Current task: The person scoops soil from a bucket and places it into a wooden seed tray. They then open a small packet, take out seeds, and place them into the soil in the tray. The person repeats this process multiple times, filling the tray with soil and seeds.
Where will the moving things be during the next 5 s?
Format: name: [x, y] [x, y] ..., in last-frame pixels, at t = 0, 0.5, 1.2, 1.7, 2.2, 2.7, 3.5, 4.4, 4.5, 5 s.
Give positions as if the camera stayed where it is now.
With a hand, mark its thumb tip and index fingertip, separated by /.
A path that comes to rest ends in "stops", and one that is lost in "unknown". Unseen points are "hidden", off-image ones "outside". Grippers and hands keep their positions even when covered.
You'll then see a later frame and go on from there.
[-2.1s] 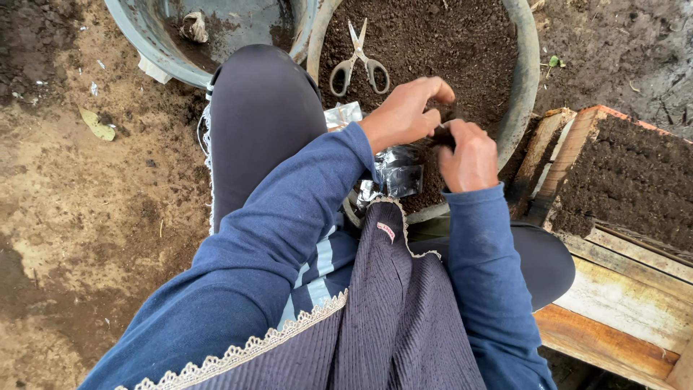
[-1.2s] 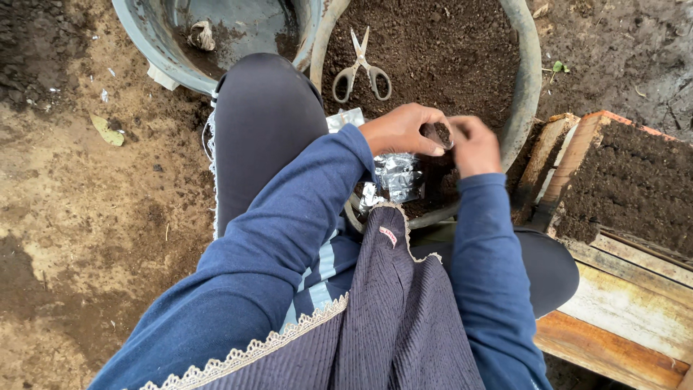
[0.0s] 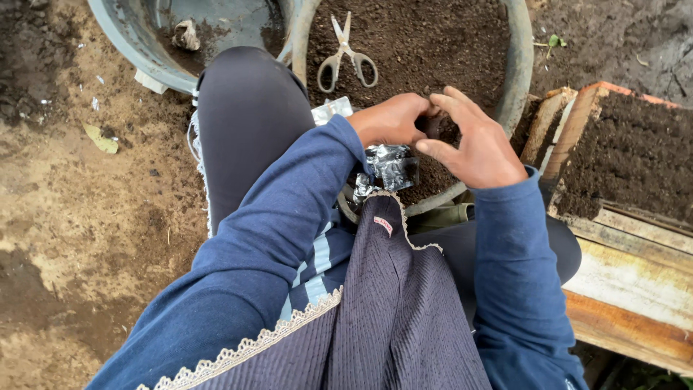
small clear plastic seedling bag: [430, 125] [419, 121] [431, 127] [595, 175] [556, 207] hidden hidden hidden hidden hidden
small clear plastic seedling bag: hidden hidden hidden hidden hidden hidden [422, 131] [412, 142] [406, 142] [421, 131]
left hand: [429, 143]/[436, 128] [428, 142]/[423, 133] [442, 143]/[446, 125] [499, 155]/[521, 154] [536, 188]/[555, 192] [392, 152]/[383, 137] [422, 130]/[418, 123] [421, 107]/[412, 113] [412, 111]/[396, 117] [426, 100]/[424, 110]
right hand: [426, 130]/[436, 96] [453, 129]/[454, 119] [448, 116]/[453, 97] [585, 182]/[598, 164] [584, 210]/[582, 214] [591, 177]/[605, 180] [427, 132]/[436, 114] [408, 119]/[423, 120] [405, 121]/[420, 122] [432, 112]/[434, 108]

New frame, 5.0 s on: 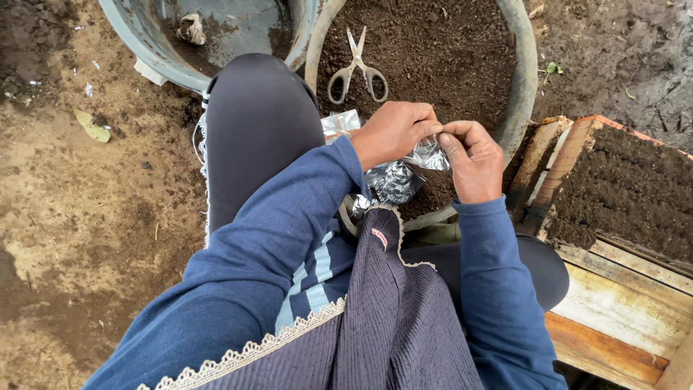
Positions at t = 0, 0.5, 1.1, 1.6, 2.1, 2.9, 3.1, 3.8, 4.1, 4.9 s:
small clear plastic seedling bag: [429, 152] [407, 141] [411, 134] [439, 135] [448, 139] [436, 137] [434, 140] [508, 169] [623, 249] hidden
left hand: [438, 122]/[434, 131] [411, 116]/[400, 134] [410, 113]/[412, 127] [431, 135]/[425, 143] [438, 121]/[455, 111] [440, 160]/[448, 135] [443, 162]/[449, 137] [455, 162]/[473, 138] [539, 225]/[547, 227] [426, 166]/[408, 146]
right hand: [442, 134]/[444, 130] [417, 167]/[436, 129] [448, 149]/[441, 120] [494, 84]/[475, 87] [451, 148]/[448, 133] [528, 82]/[506, 102] [501, 83]/[489, 113] [501, 180]/[515, 161] [613, 245]/[629, 240] [559, 179]/[564, 173]

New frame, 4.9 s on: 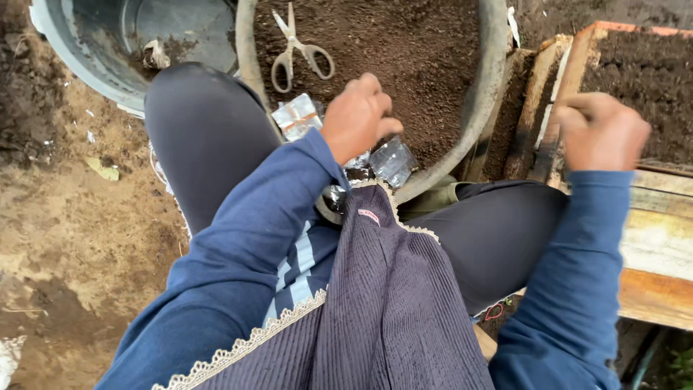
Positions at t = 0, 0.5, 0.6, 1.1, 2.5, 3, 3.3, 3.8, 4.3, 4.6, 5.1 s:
small clear plastic seedling bag: hidden [397, 120] [394, 124] [394, 124] [390, 96] [403, 94] [380, 78] [394, 101] [409, 104] [430, 125] [643, 181]
left hand: [402, 134]/[379, 118] [393, 105]/[389, 106] [394, 107]/[392, 102] [389, 95]/[388, 107] [385, 99]/[375, 110] [382, 87]/[395, 60] [391, 112]/[379, 103] [408, 123]/[405, 99] [414, 128]/[414, 108] [415, 140]/[417, 117] [564, 169]/[567, 174]
right hand: [559, 112]/[565, 104] [394, 125]/[406, 99] [400, 115]/[406, 102] [395, 101]/[402, 97] [411, 33]/[393, 48] [413, 103]/[402, 90] [410, 88]/[407, 52] [454, 14]/[435, 48] [398, 73]/[396, 81] [428, 130]/[430, 105] [642, 178]/[653, 166]

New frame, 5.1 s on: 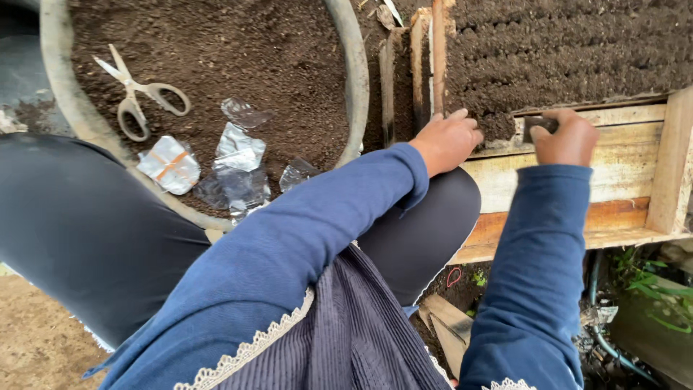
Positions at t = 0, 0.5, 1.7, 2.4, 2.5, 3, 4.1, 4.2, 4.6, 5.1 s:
small clear plastic seedling bag: [244, 113] hidden [301, 95] [280, 99] [283, 96] [300, 83] [308, 97] [309, 98] [326, 103] [558, 111]
left hand: [466, 137]/[471, 140] [285, 66]/[278, 71] [250, 92]/[254, 87] [231, 96]/[235, 117] [245, 100]/[243, 122] [270, 109]/[273, 118] [304, 122]/[300, 95] [307, 123]/[302, 97] [291, 126]/[293, 118] [440, 136]/[449, 125]
right hand: [537, 126]/[544, 112] [535, 98]/[537, 116] [257, 105]/[277, 107] [249, 95]/[259, 85] [261, 53]/[260, 58] [245, 63]/[240, 74] [271, 27]/[267, 66] [261, 44]/[263, 82] [291, 128]/[284, 100] [542, 115]/[555, 100]

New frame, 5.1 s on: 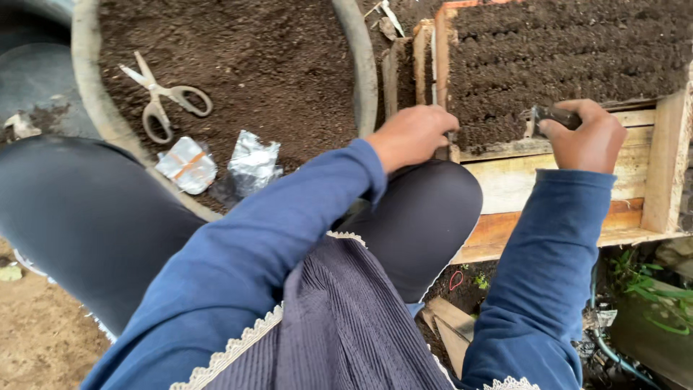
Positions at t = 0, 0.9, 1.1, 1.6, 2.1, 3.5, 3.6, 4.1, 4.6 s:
small clear plastic seedling bag: hidden hidden [277, 137] [275, 137] [241, 137] [275, 115] [274, 114] [291, 117] [284, 126]
left hand: [444, 142]/[452, 132] [253, 132]/[248, 132] [269, 128]/[256, 123] [261, 111]/[264, 120] [221, 99]/[219, 108] [269, 115]/[261, 132] [272, 118]/[263, 133] [260, 106]/[272, 84] [293, 140]/[295, 136]
right hand: [540, 122]/[551, 108] [411, 69]/[414, 58] [294, 110]/[299, 90] [274, 117]/[279, 105] [234, 133]/[241, 131] [262, 47]/[254, 67] [262, 55]/[253, 74] [316, 120]/[306, 111] [305, 125]/[296, 122]

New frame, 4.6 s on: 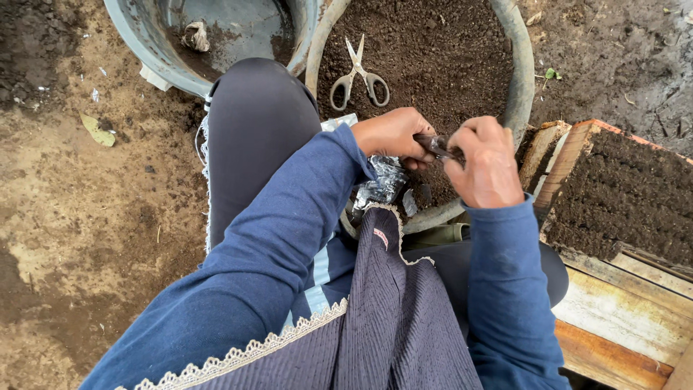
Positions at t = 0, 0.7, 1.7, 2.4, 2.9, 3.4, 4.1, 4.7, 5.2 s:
small clear plastic seedling bag: [435, 146] [431, 135] [438, 150] [589, 211] hidden hidden hidden hidden hidden
small clear plastic seedling bag: hidden hidden hidden hidden hidden [387, 173] [405, 169] [405, 163] [400, 129]
left hand: [433, 161]/[435, 158] [445, 159]/[444, 145] [440, 172]/[440, 156] [499, 200]/[519, 185] [538, 233]/[563, 228] [387, 171]/[388, 146] [416, 152]/[410, 150] [411, 140]/[396, 144] [396, 110]/[396, 123]
right hand: [456, 156]/[452, 150] [412, 151]/[426, 127] [479, 113]/[462, 141] [573, 216]/[589, 203] [602, 249]/[599, 253] unknown

